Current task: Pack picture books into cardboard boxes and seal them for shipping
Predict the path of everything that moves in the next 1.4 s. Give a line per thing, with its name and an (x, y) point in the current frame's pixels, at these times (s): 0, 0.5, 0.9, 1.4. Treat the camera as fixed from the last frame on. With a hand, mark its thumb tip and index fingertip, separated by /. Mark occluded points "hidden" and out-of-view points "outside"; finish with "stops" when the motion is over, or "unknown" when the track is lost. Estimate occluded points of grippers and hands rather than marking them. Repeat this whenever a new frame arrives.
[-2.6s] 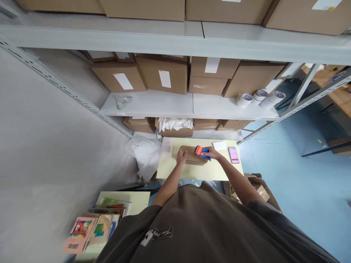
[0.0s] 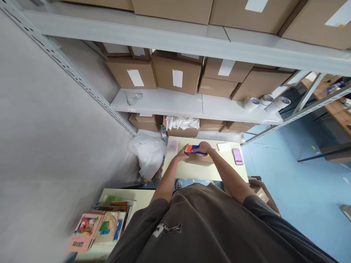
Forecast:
blue and orange tape dispenser: (195, 150) (198, 151) (204, 153) (231, 157)
left hand: (191, 155)/(188, 144) (192, 163)/(194, 146) stops
right hand: (191, 152)/(199, 152) (194, 153)/(202, 152) (200, 156)/(208, 153) (228, 159)/(236, 158)

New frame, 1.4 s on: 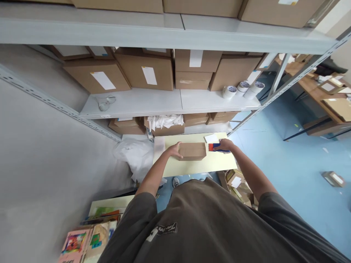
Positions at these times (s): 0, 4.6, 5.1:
blue and orange tape dispenser: (216, 148) (223, 154) (223, 154)
left hand: (182, 159)/(182, 143) (181, 148)/(182, 150) (179, 151)/(179, 151)
right hand: (213, 150)/(221, 148) (207, 145)/(205, 145) unknown

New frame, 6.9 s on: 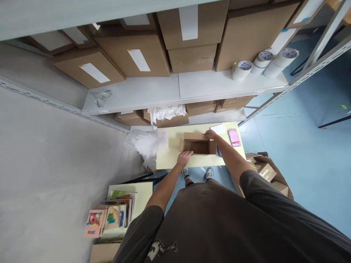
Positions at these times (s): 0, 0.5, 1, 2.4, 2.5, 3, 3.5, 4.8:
white wrapped flat packet: (162, 138) (162, 138) (162, 138) (162, 138) (162, 138) (162, 138) (162, 137) (198, 135)
left hand: (190, 156)/(194, 153) (190, 150)/(191, 151) (187, 149)/(193, 146) (194, 149)/(191, 144) (193, 149)/(191, 143) (164, 144)/(164, 139) (158, 144)/(158, 140) (195, 139)/(192, 137)

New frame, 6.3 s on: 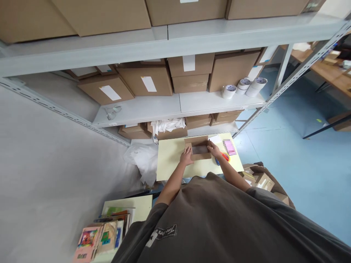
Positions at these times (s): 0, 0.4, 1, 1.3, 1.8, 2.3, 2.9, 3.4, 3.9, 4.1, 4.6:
blue and orange tape dispenser: (223, 158) (223, 158) (223, 158) (223, 158) (223, 158) (218, 156) (213, 148) (195, 149) (198, 150) (198, 152) (199, 153)
left hand: (196, 163)/(193, 149) (190, 159)/(188, 151) (191, 151)/(187, 139) (190, 153)/(190, 148) (191, 155)/(188, 149) (191, 156)/(187, 150) (189, 158)/(188, 151) (191, 158)/(191, 149) (187, 147)/(187, 146) (189, 144)/(191, 146) (192, 146)/(191, 144)

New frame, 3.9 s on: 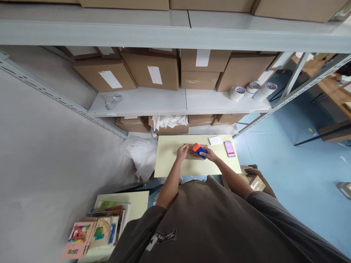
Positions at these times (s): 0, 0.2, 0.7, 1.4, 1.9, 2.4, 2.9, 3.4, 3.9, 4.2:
blue and orange tape dispenser: (200, 150) (200, 152) (201, 153) (205, 155) (205, 156) (205, 156) (205, 155) (204, 148) stops
left hand: (189, 147)/(189, 145) (193, 144)/(194, 146) (195, 146)/(194, 143) (201, 148)/(199, 149) (202, 151)/(199, 153) (201, 149)/(198, 148) (201, 149)/(200, 149) (195, 143)/(195, 143) (193, 145)/(194, 145) (192, 144)/(193, 145)
right hand: (200, 153)/(201, 152) (200, 155)/(201, 153) (203, 158)/(203, 156) (206, 159)/(205, 157) (207, 161)/(206, 158) (207, 161)/(206, 158) (206, 160)/(205, 157) (207, 151)/(209, 151) (204, 152)/(207, 152) (202, 150)/(206, 150)

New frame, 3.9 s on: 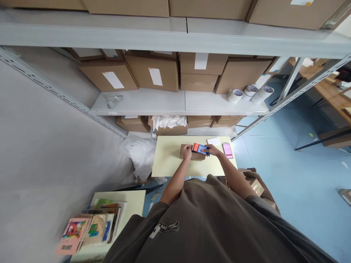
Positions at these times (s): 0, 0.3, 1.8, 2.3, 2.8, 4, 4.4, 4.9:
small brown cardboard box: (193, 153) (193, 153) (193, 153) (193, 153) (193, 152) (180, 148) (192, 148) (198, 148)
blue and orange tape dispenser: (200, 149) (199, 148) (194, 149) (194, 149) (193, 149) (183, 145) (195, 146) (220, 151)
right hand: (201, 151)/(204, 152) (200, 150)/(203, 150) (194, 150)/(198, 150) (194, 150)/(198, 150) (193, 151)/(198, 150) (183, 145)/(189, 145) (192, 145)/(200, 144) (220, 151)/(226, 153)

